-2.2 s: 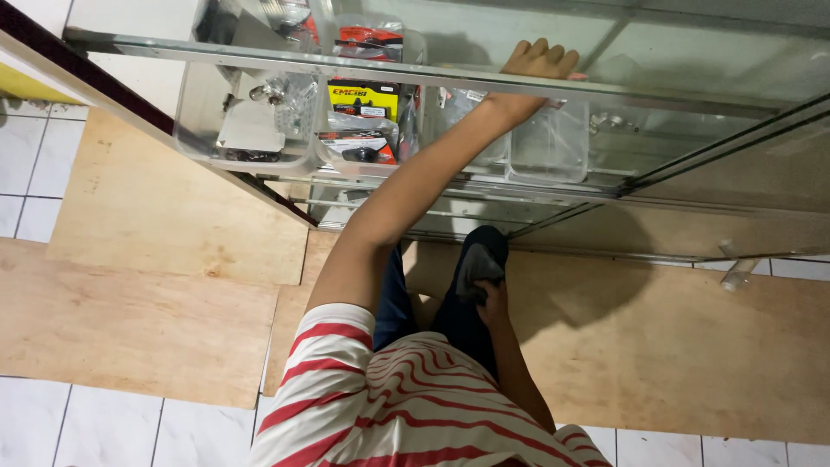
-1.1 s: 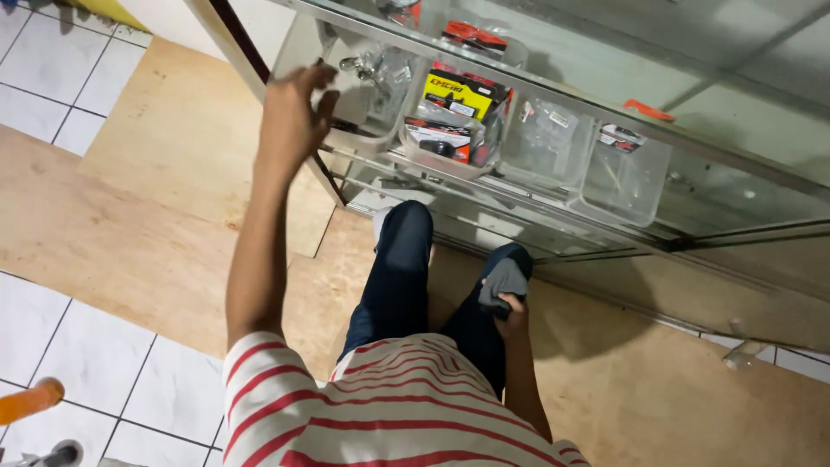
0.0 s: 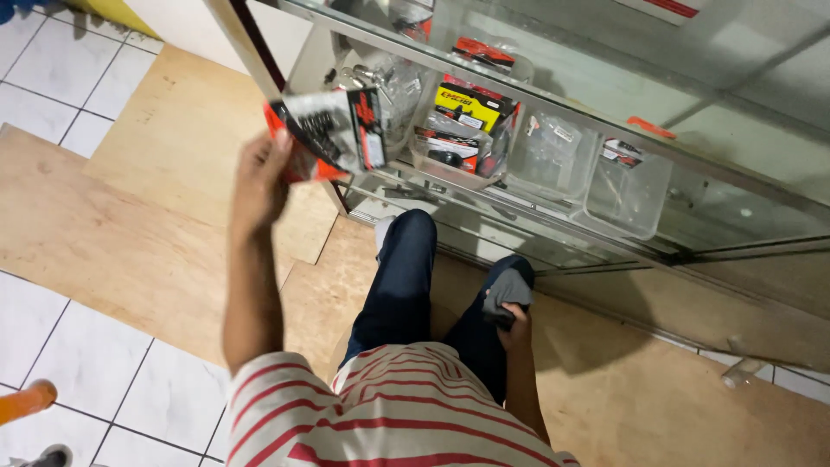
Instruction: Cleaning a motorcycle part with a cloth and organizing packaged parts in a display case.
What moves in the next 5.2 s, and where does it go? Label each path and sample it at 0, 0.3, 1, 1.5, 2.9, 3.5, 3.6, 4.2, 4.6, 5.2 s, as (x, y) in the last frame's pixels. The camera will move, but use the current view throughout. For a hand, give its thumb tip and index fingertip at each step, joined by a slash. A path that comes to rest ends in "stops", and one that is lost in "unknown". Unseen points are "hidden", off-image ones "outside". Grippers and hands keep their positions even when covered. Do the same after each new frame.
gray cleaning cloth: (507, 296) (507, 276) (521, 255) (506, 276) (546, 271) (530, 275) (543, 274) (510, 282) (521, 283) (506, 291)
pack of black springs with white back: (327, 134) (385, 184) (452, 245) (460, 254) (479, 276) (469, 260) (468, 258) (461, 246) (476, 269) (464, 236)
left hand: (282, 138)/(303, 145) (356, 197)/(365, 177) (447, 270)/(453, 246) (463, 279)/(466, 244) (479, 303)/(489, 264) (466, 288)/(473, 253) (465, 285)/(470, 248) (464, 279)/(467, 238) (480, 297)/(488, 257) (457, 260)/(460, 233)
right hand: (507, 303)/(495, 290) (503, 289)/(505, 260) (523, 256)/(539, 241) (511, 272)/(517, 260) (542, 273)/(561, 265) (544, 284)/(549, 267) (545, 275)/(562, 264) (525, 285)/(529, 268) (526, 282)/(539, 270) (534, 296)/(519, 274)

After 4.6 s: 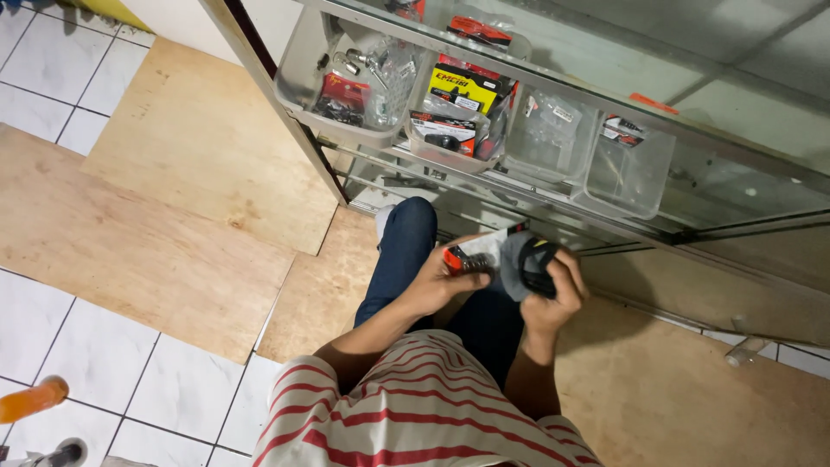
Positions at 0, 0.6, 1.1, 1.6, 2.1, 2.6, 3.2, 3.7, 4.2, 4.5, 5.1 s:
gray cleaning cloth: (527, 265) (510, 275) (485, 293) (521, 280) (508, 270) (512, 261) (506, 265) (512, 297) (523, 275) (523, 244) (511, 254)
pack of black springs with white back: (480, 252) (467, 219) (464, 213) (475, 239) (456, 221) (454, 224) (463, 219) (468, 235) (462, 222) (464, 227) (465, 228)
left hand: (485, 280)/(492, 239) (461, 243)/(463, 216) (464, 242)/(455, 212) (466, 263)/(461, 237) (460, 250)/(458, 215) (454, 258)/(451, 230) (462, 244)/(460, 222) (466, 247)/(465, 221) (462, 234)/(468, 213) (450, 223)/(468, 212) (437, 215)/(468, 211)
right hand: (531, 263)/(545, 250) (538, 278)/(523, 257) (490, 295)/(484, 260) (519, 282)/(515, 256) (509, 288)/(519, 266) (505, 279)/(507, 257) (502, 280)/(500, 253) (507, 290)/(528, 285) (523, 281)/(544, 253) (518, 244)/(540, 229) (515, 253)/(528, 237)

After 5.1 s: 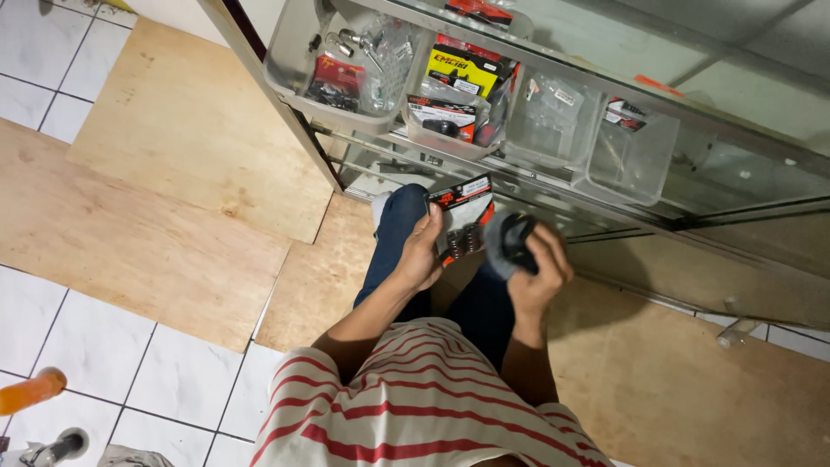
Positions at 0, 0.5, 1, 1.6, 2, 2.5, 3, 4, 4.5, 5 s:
gray cleaning cloth: (510, 244) (480, 260) (496, 259) (518, 264) (544, 237) (518, 258) (534, 258) (547, 257) (548, 235) (509, 268)
pack of black springs with white back: (463, 218) (478, 218) (478, 227) (478, 242) (481, 250) (473, 244) (472, 244) (473, 246) (477, 250) (456, 227)
left hand: (434, 206)/(466, 201) (443, 222)/(488, 225) (453, 224)/(487, 233) (465, 233)/(494, 217) (483, 282)/(504, 232) (480, 270)/(490, 237) (473, 265)/(478, 212) (474, 267)/(480, 228) (479, 276)/(490, 237) (456, 238)/(456, 203)
right hand: (514, 243)/(527, 227) (484, 259)/(489, 245) (504, 253)/(508, 248) (526, 251)/(532, 245) (542, 236)/(562, 224) (532, 263)/(537, 249) (538, 250)/(544, 241) (564, 251)/(569, 250) (560, 242)/(565, 224) (515, 277)/(524, 257)

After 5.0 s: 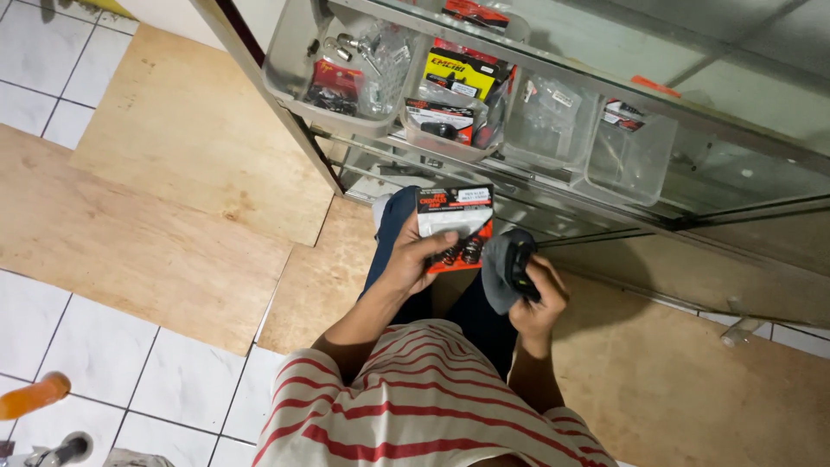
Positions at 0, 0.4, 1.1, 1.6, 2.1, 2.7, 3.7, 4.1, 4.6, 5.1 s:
gray cleaning cloth: (508, 269) (518, 254) (496, 255) (507, 232) (535, 229) (545, 225) (520, 267) (490, 250) (549, 231) (525, 256)
pack of black springs with white back: (455, 227) (459, 222) (454, 198) (457, 212) (474, 225) (483, 229) (466, 218) (509, 214) (488, 235) (470, 214)
left hand: (454, 238)/(455, 204) (460, 238)/(481, 198) (436, 203)/(472, 164) (427, 211)/(485, 181) (429, 227)/(489, 194) (438, 217)/(491, 200) (470, 234)/(490, 203) (492, 270)/(505, 237) (476, 276)/(500, 230) (461, 252)/(489, 200)
right hand: (515, 277)/(523, 257) (524, 264)/(539, 242) (498, 274)/(513, 252) (524, 255)/(535, 226) (549, 250)/(561, 215) (554, 249)/(572, 212) (543, 279)/(535, 255) (516, 265)/(505, 233) (564, 244)/(564, 223) (536, 266)/(540, 243)

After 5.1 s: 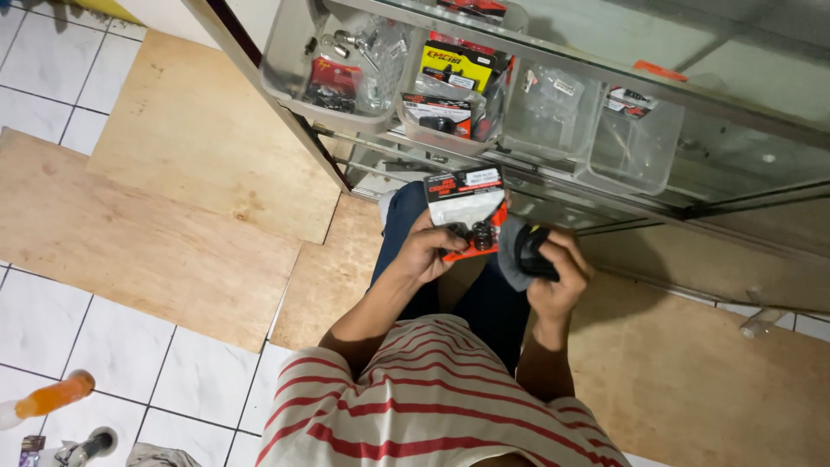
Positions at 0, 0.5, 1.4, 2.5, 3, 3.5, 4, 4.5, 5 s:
gray cleaning cloth: (524, 252) (516, 236) (465, 290) (519, 257) (508, 247) (522, 221) (536, 240) (537, 275) (493, 280)
pack of black springs with white back: (467, 211) (459, 200) (461, 198) (462, 214) (465, 214) (481, 233) (483, 220) (483, 202) (476, 230)
left hand: (459, 249)/(486, 197) (463, 218)/(465, 173) (405, 202)/(479, 168) (469, 240)/(482, 197) (446, 207)/(492, 186) (435, 218)/(496, 206) (447, 222)/(492, 204) (474, 222)/(471, 189) (413, 200)/(479, 188)
right hand: (536, 262)/(539, 239) (524, 251)/(538, 225) (490, 288)/(486, 267) (536, 262)/(540, 244) (527, 263)/(530, 230) (547, 243)/(563, 204) (547, 265)/(548, 234) (550, 249)/(547, 228) (519, 288)/(505, 258)

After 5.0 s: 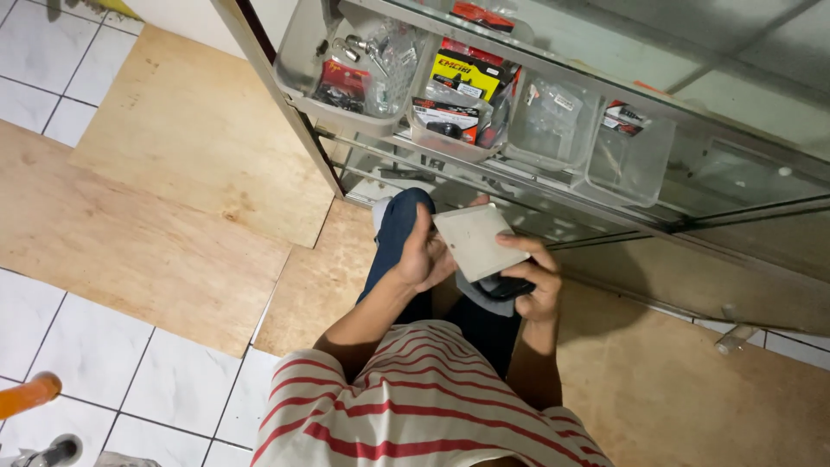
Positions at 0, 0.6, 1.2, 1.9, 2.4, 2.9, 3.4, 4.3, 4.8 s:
gray cleaning cloth: (495, 291) (493, 246) (519, 251) (485, 269) (556, 228) (540, 210) (495, 200) (509, 248) (495, 255)
pack of black springs with white back: (480, 240) (461, 220) (459, 235) (472, 235) (462, 239) (468, 236) (454, 230) (451, 220) (453, 227)
left hand: (420, 208)/(484, 199) (422, 198)/(466, 154) (439, 205)/(490, 191) (451, 207)/(491, 195) (453, 211)/(488, 198) (448, 201)/(487, 182) (433, 198)/(465, 176) (427, 187)/(478, 166) (435, 196)/(478, 175)
right hand: (521, 299)/(507, 268) (515, 265)/(521, 238) (532, 269)/(543, 240) (487, 305)/(492, 269) (569, 240)/(577, 227) (549, 224)/(558, 207) (497, 236)/(509, 200) (522, 268)/(525, 232) (504, 287)/(507, 249)

